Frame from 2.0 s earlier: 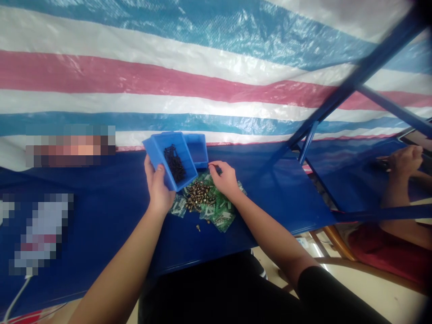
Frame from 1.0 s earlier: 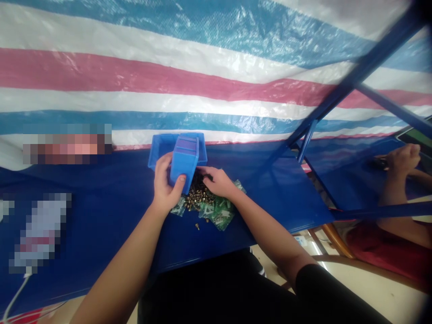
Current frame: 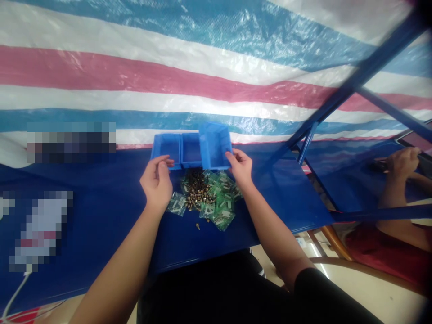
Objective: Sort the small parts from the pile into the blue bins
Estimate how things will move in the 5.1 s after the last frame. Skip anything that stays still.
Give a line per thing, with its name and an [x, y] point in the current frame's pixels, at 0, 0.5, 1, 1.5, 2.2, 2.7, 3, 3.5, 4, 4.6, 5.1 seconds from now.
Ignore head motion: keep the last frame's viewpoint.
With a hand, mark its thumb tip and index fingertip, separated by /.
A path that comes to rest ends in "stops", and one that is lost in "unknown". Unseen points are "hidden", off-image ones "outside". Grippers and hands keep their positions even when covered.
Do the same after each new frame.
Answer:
pile of screws and small green bags: [207, 196] [207, 196] [211, 196] [211, 192] [206, 196] [205, 195] [205, 195] [205, 193] [203, 185] [206, 189] [201, 184]
left hand: [164, 164]/[168, 157] [171, 166]/[163, 157] [227, 218]/[228, 183] [205, 197]/[204, 177] [193, 209]/[192, 185] [208, 217]/[188, 185] [213, 217]/[198, 187] [221, 231]/[209, 195] [208, 201]/[199, 180] [207, 213]/[198, 184] [196, 199]/[192, 180]
right hand: [228, 153]/[227, 152] [232, 151]/[231, 148] [233, 152]/[230, 151] [231, 161]/[231, 159] [194, 207]/[191, 174] [198, 185]/[194, 174] [199, 183]/[195, 177] [205, 172]/[203, 165] [208, 163]/[207, 161] [222, 209]/[226, 175] [205, 197]/[211, 171]

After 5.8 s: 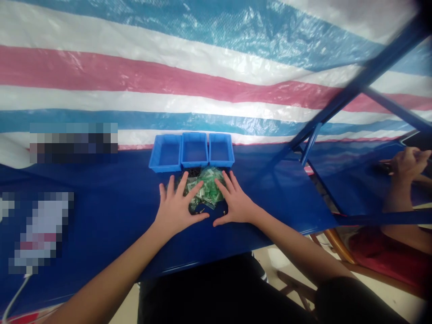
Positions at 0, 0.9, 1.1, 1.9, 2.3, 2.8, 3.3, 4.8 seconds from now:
left hand: [207, 213]/[202, 183] [200, 200]/[184, 167] [199, 200]/[186, 167] [197, 199]/[187, 167] [195, 197]/[182, 169] [185, 188]/[184, 172] [188, 180]/[190, 169] [192, 174]/[193, 171]
right hand: [215, 226]/[217, 179] [221, 169]/[222, 158] [222, 167]/[221, 161] [220, 168]/[217, 155] [226, 183]/[226, 173] [220, 210]/[222, 210] [196, 174]/[196, 173] [197, 174]/[195, 168]

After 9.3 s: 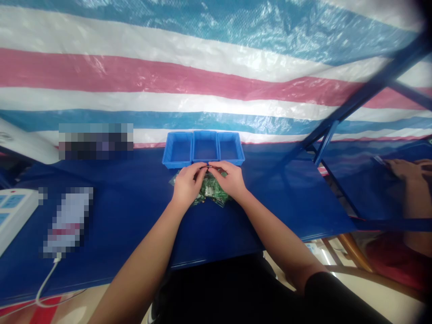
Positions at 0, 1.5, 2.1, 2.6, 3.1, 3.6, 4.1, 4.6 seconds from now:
small black screw: [208, 167] [207, 166] [207, 167] [196, 162] [215, 153] stops
left hand: [205, 170]/[205, 165] [206, 172]/[206, 166] [206, 172]/[207, 166] [195, 166]/[192, 162] [172, 157]/[170, 155] [186, 153]/[186, 153] [193, 135]/[191, 131] [198, 170]/[197, 172]
right hand: [211, 170]/[208, 165] [210, 171]/[205, 166] [211, 171]/[207, 164] [215, 168]/[210, 164] [217, 167]/[212, 163] [218, 167]/[212, 163] [223, 162]/[219, 159] [211, 190]/[212, 181]

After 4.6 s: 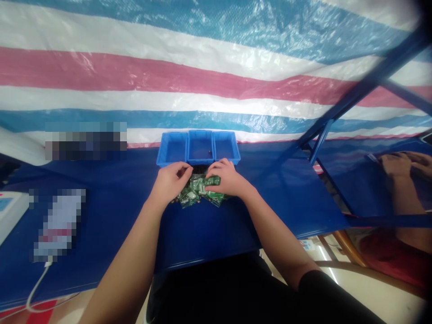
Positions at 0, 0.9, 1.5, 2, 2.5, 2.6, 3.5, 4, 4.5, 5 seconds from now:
left hand: [192, 170]/[192, 172] [194, 168]/[195, 167] [196, 167]/[194, 168] [195, 168]/[195, 169] [196, 167]/[195, 166] [196, 167]/[196, 166] [193, 165]/[194, 165] [196, 167]/[190, 167] [196, 165]/[193, 163] [195, 166]/[193, 167]
right hand: [206, 190]/[208, 181] [208, 168]/[210, 167] [210, 165]/[211, 165] [210, 164]/[211, 165] [211, 164]/[210, 164] [211, 164]/[210, 164] [214, 161]/[209, 164] [209, 167]/[209, 164] [209, 165]/[212, 159] [208, 167]/[209, 165]

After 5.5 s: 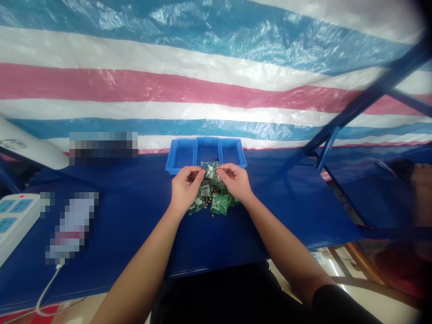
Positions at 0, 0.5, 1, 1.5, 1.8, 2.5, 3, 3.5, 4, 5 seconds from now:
right hand: [219, 171]/[217, 171] [218, 171]/[217, 170] [219, 170]/[218, 169] [218, 172]/[217, 169] [218, 171]/[219, 167] [220, 169]/[223, 164] [219, 170]/[220, 162] [219, 169]/[218, 168] [218, 171]/[217, 169] [218, 171]/[219, 163]

